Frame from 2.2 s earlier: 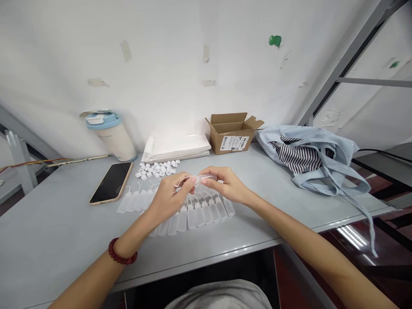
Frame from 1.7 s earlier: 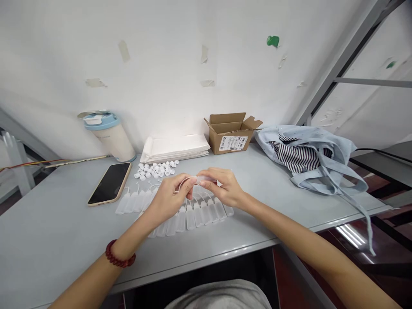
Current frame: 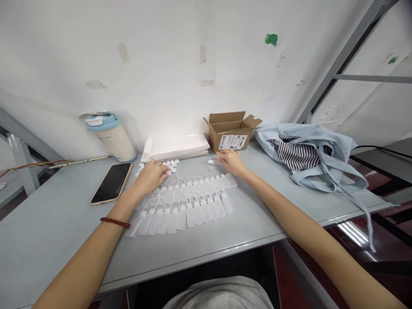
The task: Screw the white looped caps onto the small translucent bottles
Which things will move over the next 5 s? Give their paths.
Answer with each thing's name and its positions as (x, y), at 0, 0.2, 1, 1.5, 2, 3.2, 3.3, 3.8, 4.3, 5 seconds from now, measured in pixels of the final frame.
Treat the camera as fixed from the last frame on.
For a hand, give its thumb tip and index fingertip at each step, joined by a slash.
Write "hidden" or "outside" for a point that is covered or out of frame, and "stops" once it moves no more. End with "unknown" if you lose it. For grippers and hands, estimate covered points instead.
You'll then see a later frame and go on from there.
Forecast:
small translucent bottle: (232, 180) (232, 180) (235, 179) (230, 159) (207, 176) (209, 184) (210, 183) (205, 181) stops
white cap: hidden hidden (175, 171) (184, 173) (193, 175) (202, 184) stops
left hand: (169, 173)/(170, 173) (170, 172)/(169, 172) (176, 173)/(174, 173) (187, 175)/(183, 175) (197, 177)/(196, 176) (201, 187)/(202, 185) (200, 187)/(203, 184) (203, 185)/(202, 187) (204, 187)/(200, 194) (206, 184)/(201, 199)
right hand: (219, 158)/(215, 156) (223, 159)/(220, 161) (231, 178)/(236, 181) (225, 158)/(224, 161) (204, 170)/(208, 183) (199, 173)/(211, 185) (198, 171)/(211, 185) (196, 178)/(210, 186) (195, 180)/(211, 187) (201, 172)/(212, 188)

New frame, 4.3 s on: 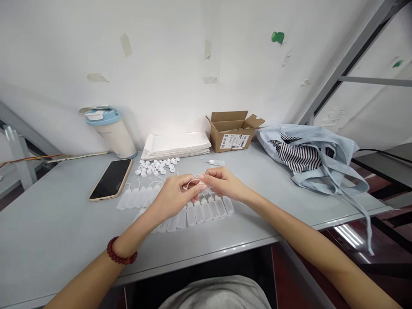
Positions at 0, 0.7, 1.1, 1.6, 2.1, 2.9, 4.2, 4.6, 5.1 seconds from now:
small translucent bottle: (206, 180) (207, 182) (209, 185) (205, 179) (206, 176) (207, 168) (219, 157) stops
white cap: (201, 182) (202, 182) (204, 187) (198, 180) (198, 178) (201, 168) (214, 158) (215, 154) (215, 154)
left hand: (206, 185)/(202, 193) (208, 183)/(202, 198) (205, 189)/(205, 191) (203, 184)/(199, 186) (203, 178)/(202, 180) (188, 174)/(190, 173) (173, 171)/(174, 171) (177, 171)/(175, 170) (178, 172)/(177, 171)
right hand: (197, 178)/(213, 186) (203, 170)/(213, 187) (200, 169)/(210, 188) (204, 178)/(204, 179) (204, 179)/(204, 175) (207, 164)/(210, 169) (217, 159)/(216, 157) (225, 174)/(233, 179) (227, 177)/(233, 181)

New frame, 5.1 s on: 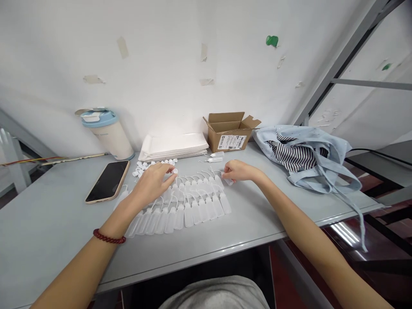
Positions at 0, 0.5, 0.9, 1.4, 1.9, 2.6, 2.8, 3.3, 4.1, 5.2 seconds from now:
small translucent bottle: (227, 179) (217, 159) (201, 173) (198, 180) (200, 179) (200, 178) (201, 177) (200, 177) (202, 179) (217, 160)
white cap: (175, 171) (182, 173) (189, 173) (189, 180) (192, 180) (193, 179) (193, 177) (192, 178) (195, 181) (211, 160)
left hand: (176, 173)/(174, 172) (186, 173)/(184, 175) (194, 173)/(192, 180) (194, 177)/(188, 192) (197, 184)/(195, 185) (196, 182)/(194, 184) (199, 182)/(197, 181) (196, 179)/(192, 189) (195, 178)/(189, 197) (163, 168)/(166, 168)
right hand: (225, 178)/(231, 181) (217, 161)/(217, 162) (200, 178)/(195, 172) (203, 180)/(192, 178) (200, 178)/(195, 178) (201, 178)/(196, 175) (200, 176)/(197, 174) (199, 177)/(197, 175) (200, 181)/(197, 179) (217, 162)/(215, 160)

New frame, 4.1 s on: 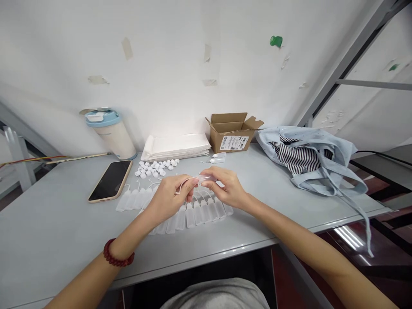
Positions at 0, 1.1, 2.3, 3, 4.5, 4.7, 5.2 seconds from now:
small translucent bottle: (205, 179) (219, 160) stops
small translucent bottle: (221, 183) (221, 183) (221, 184) (217, 170) (208, 180) stops
white cap: (198, 181) (213, 160) stops
white cap: hidden hidden (170, 168) (186, 172) (199, 179) stops
left hand: (197, 178)/(191, 197) (166, 168)/(168, 168) (171, 169)/(172, 167) (190, 173)/(188, 169) (196, 179)/(199, 178) (198, 180)/(201, 179) (200, 179)/(197, 192)
right hand: (202, 181)/(199, 179) (219, 162)/(217, 160) (220, 182)/(229, 187) (213, 166)/(214, 173) (203, 168)/(205, 186) (203, 169)/(203, 187) (202, 169)/(212, 183)

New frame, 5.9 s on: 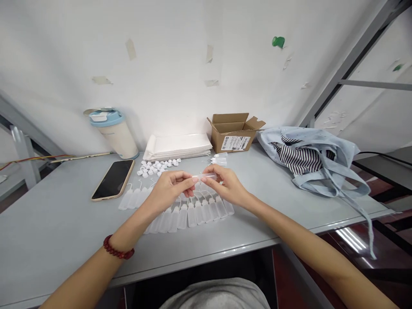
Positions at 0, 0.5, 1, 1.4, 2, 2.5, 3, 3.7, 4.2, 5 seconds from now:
small translucent bottle: (206, 177) (205, 178) (202, 178) (206, 179) (221, 154) stops
small translucent bottle: (217, 184) (217, 184) (217, 184) (217, 184) (217, 184) (217, 184) (217, 184) (219, 182) (215, 169) (201, 178)
small translucent bottle: (229, 207) (229, 207) (229, 207) (229, 207) (229, 207) (229, 207) (229, 207) (229, 207) (233, 198) (243, 193)
white cap: (197, 178) (196, 179) (194, 181) (197, 180) (213, 154) (216, 157) (215, 157) (215, 157) hidden hidden
white cap: hidden hidden hidden hidden hidden hidden (169, 172) (171, 171) (186, 171) (194, 178)
left hand: (200, 179)/(196, 188) (201, 181)/(200, 185) (198, 175)/(195, 192) (200, 179)/(195, 194) (187, 167)/(187, 170) (163, 166)/(166, 166) (169, 172)/(169, 174) (173, 171)/(173, 172) (190, 171)/(189, 172) (198, 177)/(196, 183)
right hand: (201, 177)/(204, 178) (204, 177)/(203, 181) (203, 181)/(199, 176) (203, 179)/(201, 179) (219, 158)/(217, 155) (223, 159)/(220, 153) (217, 177)/(223, 181) (217, 178)/(227, 179) (210, 171)/(214, 172) (203, 179)/(198, 177)

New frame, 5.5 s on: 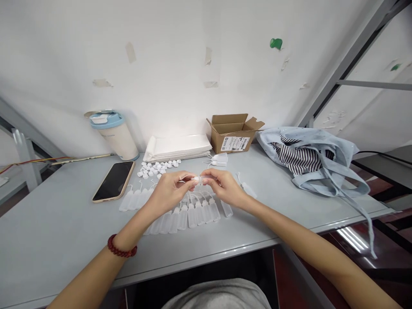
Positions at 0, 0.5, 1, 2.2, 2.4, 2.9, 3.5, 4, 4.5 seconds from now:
small translucent bottle: (203, 180) (200, 179) (204, 179) (204, 176) (202, 179) (204, 178) (204, 179) (219, 165) (220, 168)
white cap: (196, 179) (193, 179) (197, 179) (195, 177) (193, 180) (195, 178) (195, 178) (213, 164) (213, 166)
left hand: (199, 180)/(199, 184) (196, 175)/(194, 187) (199, 178)/(195, 187) (196, 176)/(192, 190) (195, 174)/(193, 190) (198, 179)/(194, 190) (197, 177)/(197, 183) (168, 167)/(170, 168) (173, 168)/(180, 164)
right hand: (204, 178)/(201, 181) (203, 182)/(198, 178) (202, 179)/(199, 178) (202, 179)/(201, 174) (205, 181)/(199, 176) (205, 174)/(202, 178) (203, 181)/(200, 176) (220, 168)/(216, 166) (233, 173)/(242, 176)

